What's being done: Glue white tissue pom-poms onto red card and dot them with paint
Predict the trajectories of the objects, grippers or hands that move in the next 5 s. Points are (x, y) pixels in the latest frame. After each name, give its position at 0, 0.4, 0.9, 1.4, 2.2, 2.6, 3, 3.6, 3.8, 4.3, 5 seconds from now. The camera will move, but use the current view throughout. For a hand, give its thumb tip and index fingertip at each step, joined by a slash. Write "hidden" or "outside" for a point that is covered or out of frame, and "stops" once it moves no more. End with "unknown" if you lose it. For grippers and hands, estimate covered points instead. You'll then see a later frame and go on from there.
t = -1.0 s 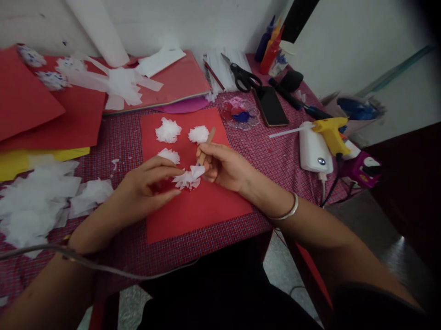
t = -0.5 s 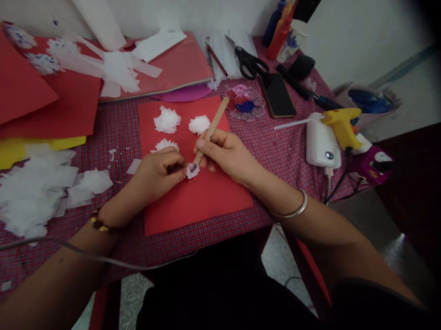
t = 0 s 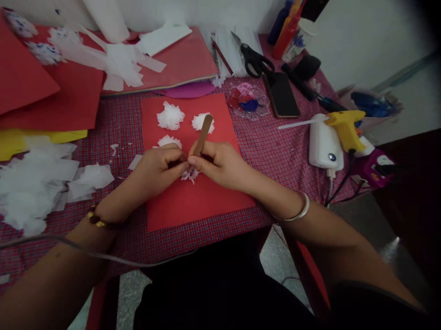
wooden craft stick: (200, 144) (217, 128) (214, 131) (206, 146) (218, 137) (212, 130) (218, 127) (213, 140) (211, 140) (204, 149) (216, 134)
small white tissue square: (135, 162) (135, 162) (136, 167) (153, 153) (169, 143) (185, 142) (210, 148) (213, 165) (209, 165) (205, 165) hidden
left hand: (188, 163)/(183, 173) (125, 151)/(125, 156) (142, 165)/(133, 166) (163, 158)/(160, 153) (166, 149)/(161, 148) (166, 154)/(168, 153) unknown
right hand: (186, 160)/(190, 165) (197, 132)/(204, 146) (192, 138)/(198, 150) (185, 155)/(174, 153) (188, 137)/(181, 142) (192, 133)/(186, 133) (204, 110)/(202, 137) (198, 152)/(204, 161) (197, 154)/(199, 163) (195, 159)/(195, 167) (204, 133)/(204, 144)

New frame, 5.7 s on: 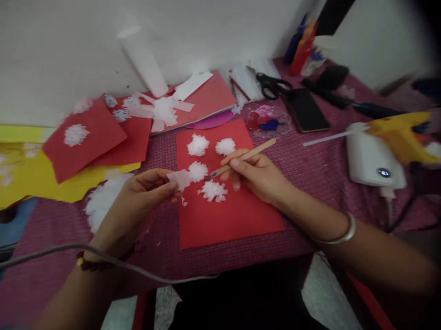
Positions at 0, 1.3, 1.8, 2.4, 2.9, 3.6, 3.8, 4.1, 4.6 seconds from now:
wooden craft stick: (243, 158) (237, 166) (234, 163) (230, 167) (244, 157) (249, 156) (250, 157) (245, 160) (229, 177)
small white tissue square: (180, 180) (205, 184) (206, 184) (202, 185) (219, 180) (226, 189) (224, 188) (223, 190) (215, 195)
left hand: (180, 185)/(177, 180) (200, 189)/(202, 187) (210, 192)/(203, 179) (209, 196)/(206, 190) (182, 191)/(182, 190) (216, 197)/(223, 189) (223, 196)/(219, 196) (219, 189)/(217, 190) (221, 187)/(215, 191)
right hand: (228, 159)/(224, 165) (219, 163)/(212, 172) (220, 166)/(212, 171) (225, 168)/(213, 171) (236, 152)/(234, 162) (230, 161)/(232, 173) (231, 162)/(234, 174) (227, 174)/(230, 185) (216, 190)/(219, 197)

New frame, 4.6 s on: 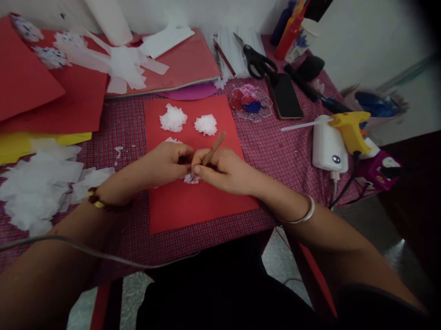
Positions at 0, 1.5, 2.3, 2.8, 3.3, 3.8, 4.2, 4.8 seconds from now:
wooden craft stick: (208, 155) (225, 145) (227, 140) (224, 132) (219, 136) (226, 133) (214, 145) (230, 129)
small white tissue square: hidden (170, 152) (176, 151) (179, 152) (186, 161) (211, 174) (200, 174) (198, 170)
left hand: (198, 168)/(191, 172) (168, 154)/(160, 156) (171, 153)/(167, 150) (177, 156)/(171, 160) (178, 169)/(179, 157) (192, 177)/(191, 182) (189, 173)/(185, 178) (191, 172)/(187, 177)
right hand: (193, 169)/(196, 177) (205, 145)/(193, 148) (201, 143)/(189, 145) (199, 141)/(194, 140) (196, 128)/(197, 146) (205, 139)/(211, 153) (199, 161)/(201, 171) (205, 137)/(210, 149)

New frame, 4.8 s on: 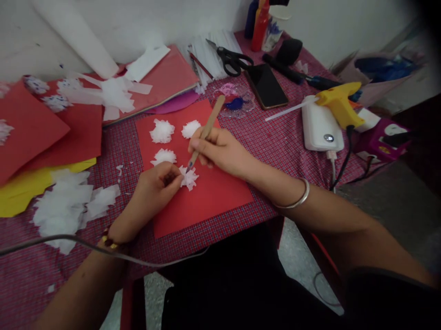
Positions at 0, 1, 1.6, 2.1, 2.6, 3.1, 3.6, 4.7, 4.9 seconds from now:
wooden craft stick: (206, 132) (200, 143) (199, 143) (198, 140) (193, 142) (196, 144) (191, 153) (193, 146) (194, 147)
small white tissue square: hidden (95, 198) (157, 165) (160, 163) (167, 170) (183, 174) (181, 182) hidden hidden
small white tissue square: hidden hidden hidden hidden hidden hidden hidden (96, 199) (111, 193)
left hand: (184, 177)/(181, 182) (93, 192)/(94, 201) (158, 163)/(155, 166) (158, 165)/(155, 165) (166, 176)/(167, 178) (178, 190)/(178, 185) (179, 178)/(181, 180) (88, 201)/(92, 201) (108, 200)/(115, 193)
right hand: (185, 144)/(192, 154) (188, 146)/(192, 155) (181, 150)/(174, 153) (181, 142)/(180, 146) (177, 144)/(175, 154) (185, 143)/(188, 152) (179, 167)/(181, 171) (184, 149)/(186, 156) (185, 151)/(186, 157)

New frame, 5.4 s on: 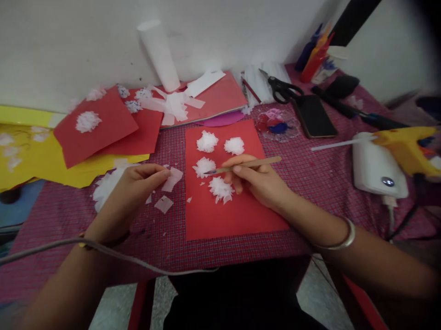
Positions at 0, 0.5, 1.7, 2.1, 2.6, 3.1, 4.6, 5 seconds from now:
wooden craft stick: (243, 166) (239, 169) (244, 168) (245, 167) (261, 190) (258, 217) (245, 230) (261, 226)
small white tissue square: (172, 179) (196, 181) (199, 177) (216, 181) (222, 189) (221, 208) (227, 197) (227, 197)
small white tissue square: hidden hidden (206, 214) (206, 214) (206, 214) (206, 214) (206, 214) (203, 203)
left hand: (172, 174)/(171, 183) (199, 173)/(195, 178) (203, 180)/(196, 177) (211, 193)/(218, 193) (219, 186)/(217, 194) (221, 191)/(223, 198) (208, 215)/(205, 212) (203, 206)/(199, 214)
right hand: (231, 166)/(224, 167) (229, 172)/(219, 172) (230, 170)/(220, 170) (230, 163)/(217, 170) (240, 185)/(229, 187) (244, 216)/(232, 210) (238, 229)/(226, 220) (246, 218)/(233, 212)

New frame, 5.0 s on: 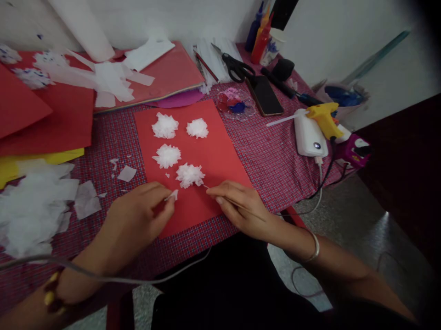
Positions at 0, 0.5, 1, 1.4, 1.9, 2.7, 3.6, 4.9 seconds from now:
wooden craft stick: (234, 203) (234, 214) (246, 208) (245, 204) (253, 222) (220, 215) (306, 157) hidden
small white tissue square: (172, 195) (179, 193) (183, 206) (198, 217) (202, 241) (195, 191) hidden hidden
left hand: (173, 197)/(170, 208) (182, 194)/(183, 208) (177, 209)/(190, 209) (186, 221)/(192, 218) (205, 241)/(192, 266) (188, 209)/(192, 201) (194, 216)/(190, 208) (201, 231)/(203, 240)
right hand: (219, 199)/(206, 196) (214, 213)/(197, 213) (223, 216)/(206, 204) (225, 200)/(205, 212) (226, 242)/(217, 240) (206, 207)/(194, 200) (288, 153)/(272, 153) unknown

